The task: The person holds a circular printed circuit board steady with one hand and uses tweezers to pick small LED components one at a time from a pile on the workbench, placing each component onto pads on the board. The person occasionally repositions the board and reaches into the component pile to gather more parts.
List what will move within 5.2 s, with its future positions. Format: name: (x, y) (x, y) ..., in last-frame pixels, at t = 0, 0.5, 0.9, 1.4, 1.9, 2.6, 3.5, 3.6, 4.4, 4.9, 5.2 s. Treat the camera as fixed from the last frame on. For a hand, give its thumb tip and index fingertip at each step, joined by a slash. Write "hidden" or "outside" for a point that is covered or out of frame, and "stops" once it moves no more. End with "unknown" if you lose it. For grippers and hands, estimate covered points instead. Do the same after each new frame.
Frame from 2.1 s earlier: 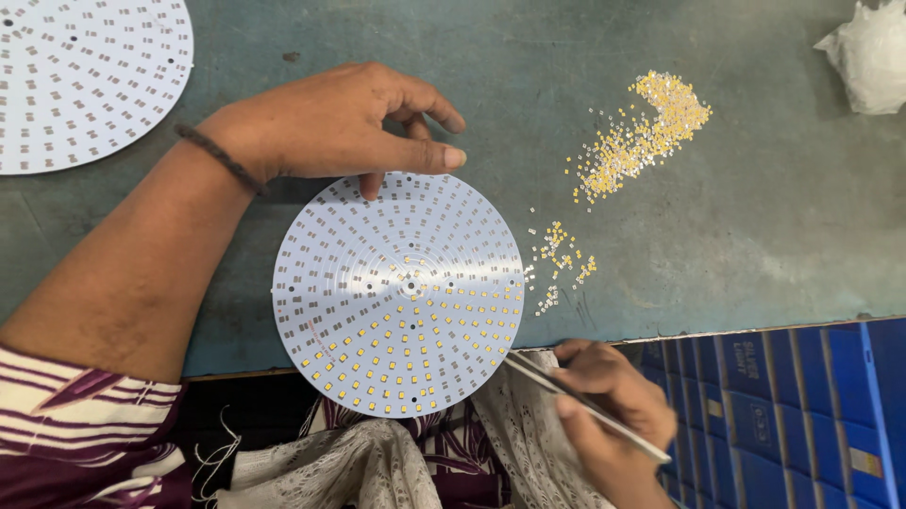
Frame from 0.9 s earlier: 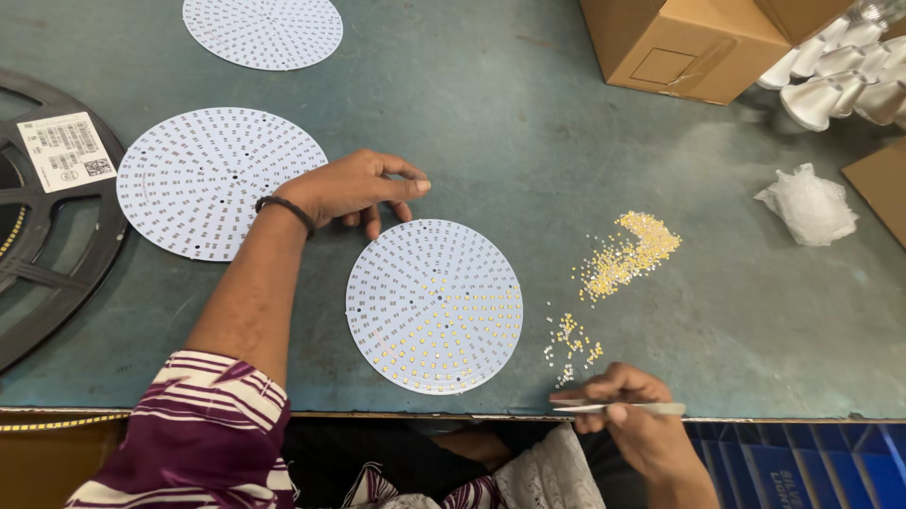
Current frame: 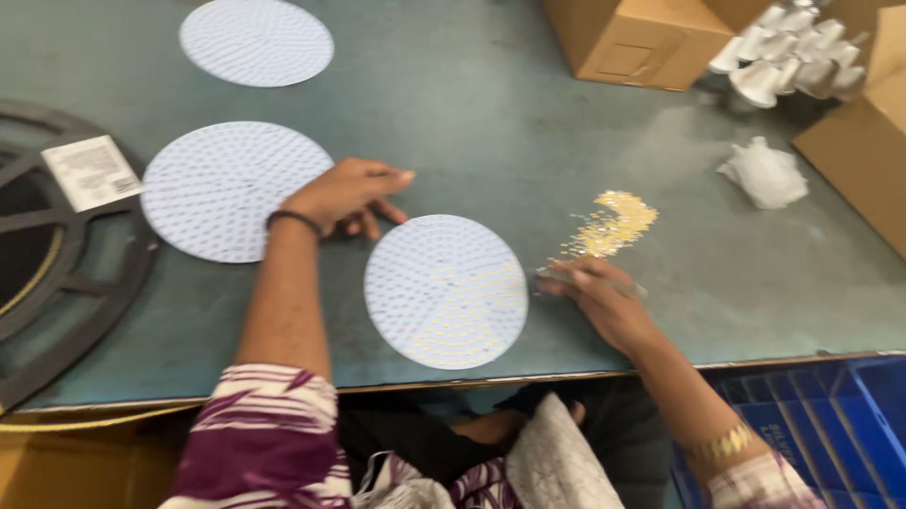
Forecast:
round white LED circuit board: (446, 291) (398, 314) (401, 325) (417, 344) (419, 362) (419, 363) (435, 352) (431, 354) stops
metal tweezers: (592, 281) (654, 254) (622, 315) (611, 433) (604, 391) (610, 391) (586, 399) (603, 382) (600, 363) stops
small cluster of yellow LED chips: (559, 271) (564, 290) (567, 307) stops
left hand: (406, 178)/(401, 183) (305, 239)/(311, 228) (331, 187)/(325, 175) (418, 234)/(415, 213) (427, 246)/(420, 223) (425, 247)/(419, 224) (438, 241)/(426, 219) (436, 242)/(424, 220) stops
right hand: (580, 277)/(560, 272) (640, 237)/(626, 228) (619, 307)/(592, 295) (585, 428)/(591, 409) (577, 378)/(596, 376) (583, 375)/(598, 375) (558, 398)/(568, 386) (571, 374)/(575, 367) (575, 357)/(579, 348) (568, 374)/(575, 364) (572, 373)/(576, 362)

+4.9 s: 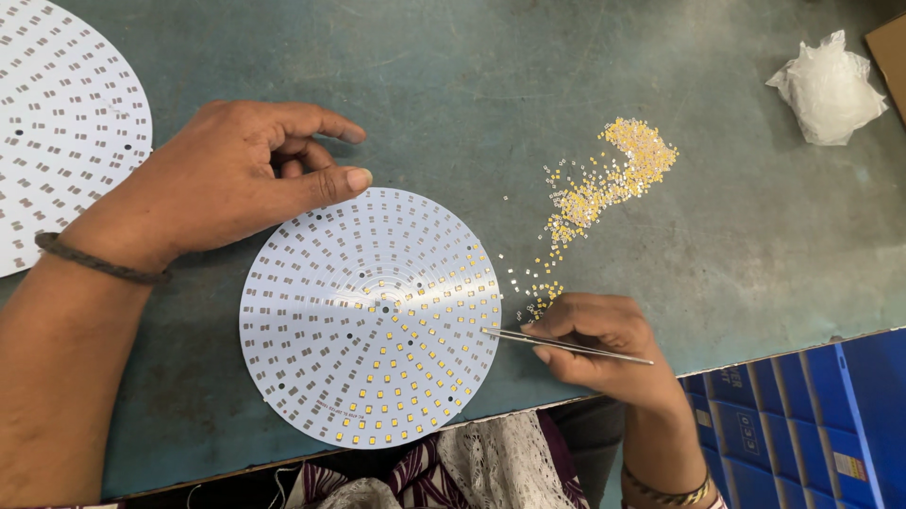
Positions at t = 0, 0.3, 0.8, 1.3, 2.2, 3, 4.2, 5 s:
round white LED circuit board: (371, 317) (367, 320) (355, 326) (355, 327) (371, 318) (354, 329) (368, 322) (387, 313)
metal tweezers: (569, 346) (576, 344) (591, 317) (593, 318) (582, 358) (596, 315) (585, 310) (546, 344)
left hand: (362, 187)/(350, 144) (355, 191)/(344, 144) (351, 198)/(341, 156) (344, 199)/(340, 155) (363, 188)/(351, 142) (344, 198)/(340, 154) (368, 197)/(353, 151) (380, 192)/(366, 142)
right hand: (536, 350)/(545, 336) (541, 346)/(547, 332) (564, 308)/(568, 298) (561, 305)/(564, 295) (542, 356)/(561, 349) (564, 302)/(570, 292) (556, 306)/(560, 285) (518, 345)/(522, 329)

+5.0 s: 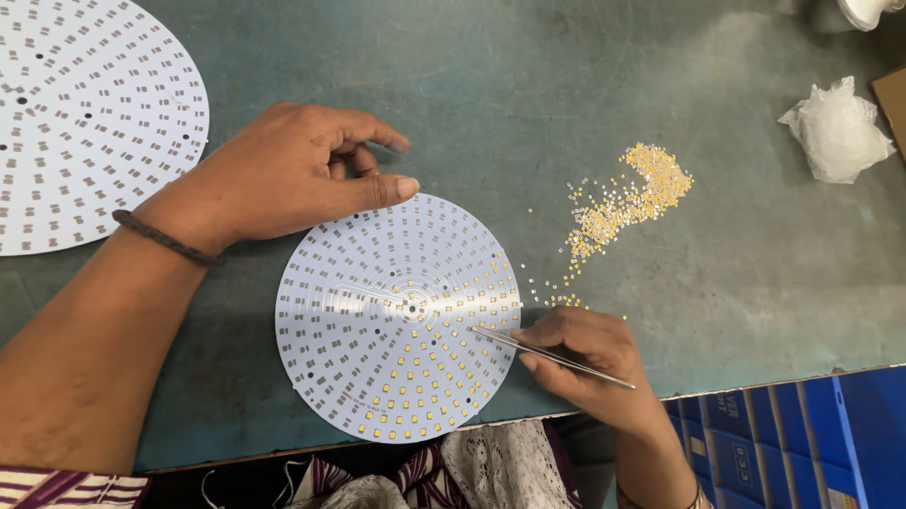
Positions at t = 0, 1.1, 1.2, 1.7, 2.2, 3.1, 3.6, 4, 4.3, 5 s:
round white LED circuit board: (398, 317) (381, 336) (381, 336) (394, 330) (386, 334) (388, 330) (380, 333) (376, 336) stops
metal tweezers: (553, 358) (611, 337) (608, 336) (555, 393) (585, 370) (561, 399) (592, 375) (594, 355) (603, 343) (604, 342)
left hand: (407, 198)/(394, 150) (398, 224)/(386, 177) (401, 225)/(389, 177) (406, 220)/(398, 166) (391, 221)/(388, 168) (395, 218)/(392, 166) (387, 221)/(385, 169) (380, 224)/(378, 175) stops
right hand: (526, 356)/(531, 341) (583, 323)/(588, 314) (581, 324)/(588, 312) (521, 387)/(536, 374) (553, 358)/(560, 345) (528, 395)/(545, 386) (559, 359)/(565, 351) (563, 341)/(570, 329) (574, 326)/(582, 315) (575, 327)/(583, 317)

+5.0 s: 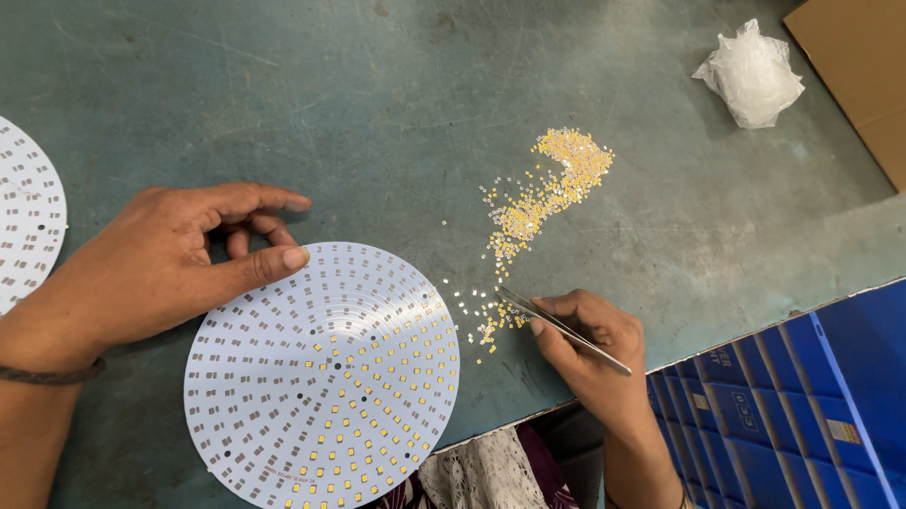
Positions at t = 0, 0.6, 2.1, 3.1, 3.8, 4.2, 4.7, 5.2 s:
metal tweezers: (565, 329) (538, 410) (558, 410) (563, 391) (538, 429) (526, 440) (534, 419) (535, 417)
left hand: (305, 265)/(298, 215) (316, 254)/(309, 195) (306, 258)/(301, 200) (296, 264)/(290, 212) (307, 256)/(302, 202) stops
right hand: (534, 320)/(541, 308) (499, 409)/(515, 394) (521, 402)/(542, 399) (533, 389)/(547, 375) (497, 421)/(521, 414) (484, 431)/(506, 422) (497, 417)/(512, 402) (502, 419)/(515, 402)

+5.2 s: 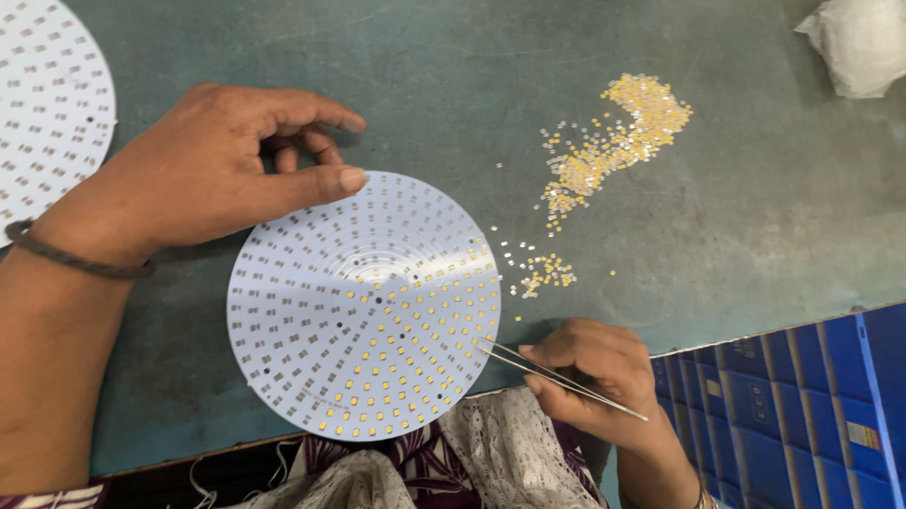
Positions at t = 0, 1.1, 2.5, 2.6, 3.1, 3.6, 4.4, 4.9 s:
round white LED circuit board: (364, 305) (358, 306) (349, 311) (349, 311) (349, 311) (365, 303) (353, 307) (346, 308)
metal tweezers: (563, 380) (589, 365) (591, 376) (588, 378) (581, 375) (554, 410) (613, 364) (597, 376)
left hand: (352, 189)/(349, 128) (349, 190)/(343, 133) (339, 196)/(334, 144) (339, 197)/(337, 144) (340, 197)/(335, 145) (351, 188)/(350, 131) (337, 194)/(341, 137) (326, 194)/(333, 140)
right hand: (529, 377)/(544, 362) (557, 355)/(573, 345) (559, 355)/(578, 346) (559, 355)/(577, 354) (547, 357)/(566, 348) (513, 387)/(533, 386) (583, 338)/(599, 340) (564, 358)/(583, 352)

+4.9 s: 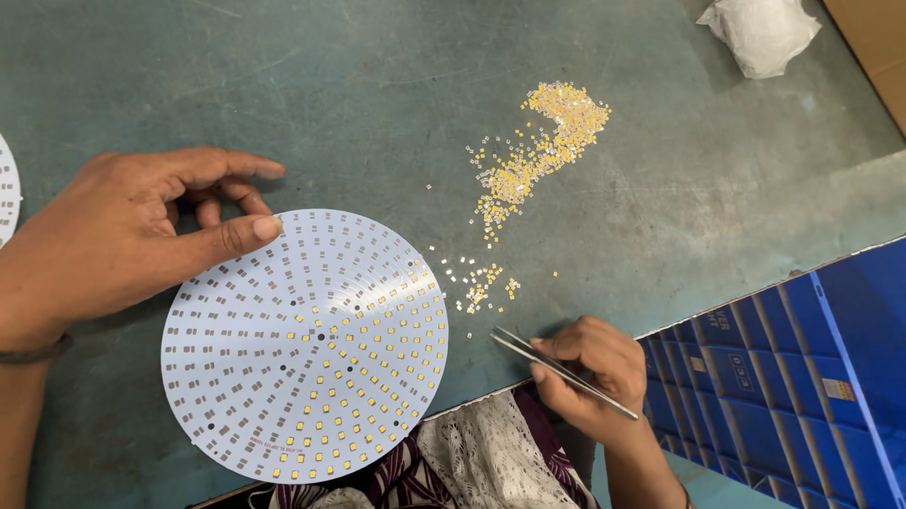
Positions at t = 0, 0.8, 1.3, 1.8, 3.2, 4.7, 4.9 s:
round white LED circuit board: (304, 345) (321, 336) (317, 341) (310, 346) (310, 347) (307, 349) (316, 342)
metal tweezers: (565, 373) (511, 415) (514, 414) (546, 358) (569, 350) (572, 352) (529, 422)
left hand: (267, 234)/(271, 180) (290, 226)/(286, 170) (286, 232)/(280, 172) (289, 236)/(274, 181) (276, 237)/(276, 178) stops
right hand: (532, 361)/(549, 352) (476, 401)/(493, 392) (472, 401)/(494, 391) (515, 344)/(533, 336) (542, 327)/(556, 328) (540, 333)/(554, 335) (496, 403)/(514, 403)

